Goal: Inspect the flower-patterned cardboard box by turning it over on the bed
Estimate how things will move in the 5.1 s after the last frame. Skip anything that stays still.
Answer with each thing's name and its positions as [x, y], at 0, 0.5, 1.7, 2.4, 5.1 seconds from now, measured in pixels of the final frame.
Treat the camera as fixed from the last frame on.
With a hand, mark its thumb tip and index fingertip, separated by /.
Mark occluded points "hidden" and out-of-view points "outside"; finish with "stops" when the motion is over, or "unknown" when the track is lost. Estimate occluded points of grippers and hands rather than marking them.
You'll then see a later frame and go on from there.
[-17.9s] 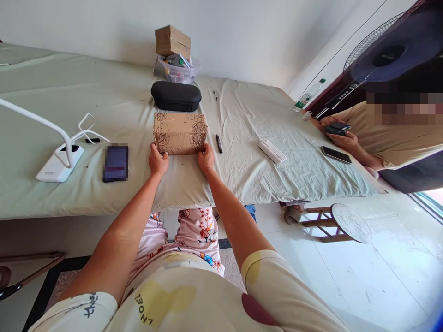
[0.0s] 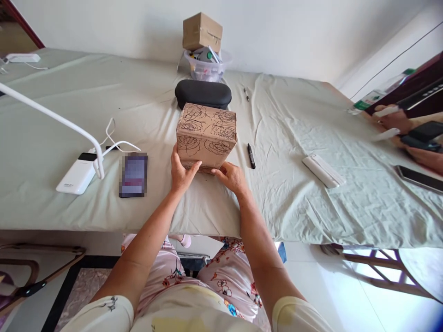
flower-patterned cardboard box: [206, 137] [205, 137] [214, 139] [205, 147] [215, 147]
left hand: [200, 160]/[178, 143] [200, 162]/[180, 146] [193, 158]/[187, 142] [190, 156]/[193, 144] [205, 162]/[203, 151]
right hand: [211, 167]/[218, 172] [213, 169]/[215, 174] [245, 159]/[252, 143] [228, 161]/[232, 158] unknown

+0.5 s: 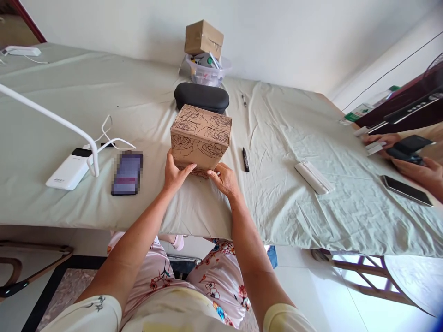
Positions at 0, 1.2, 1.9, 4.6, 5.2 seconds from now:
flower-patterned cardboard box: [201, 139] [210, 141] [200, 148] [210, 149] [203, 150]
left hand: [195, 163]/[176, 147] [188, 158]/[183, 142] [185, 156]/[189, 145] [200, 163]/[198, 152] [198, 162]/[188, 146]
right hand: [207, 170]/[209, 175] [238, 162]/[245, 147] [221, 163]/[226, 160] unknown

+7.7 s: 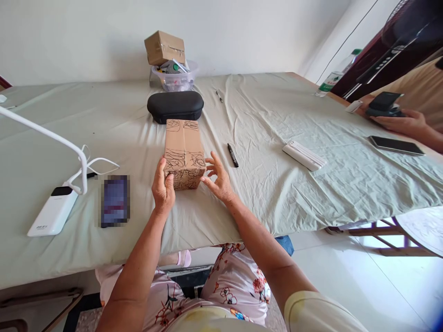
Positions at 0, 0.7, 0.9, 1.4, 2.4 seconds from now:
right hand: [200, 179]/[208, 151] [215, 165]/[211, 153] [215, 164]/[212, 153] [210, 166]/[208, 156] [198, 175]/[207, 161]

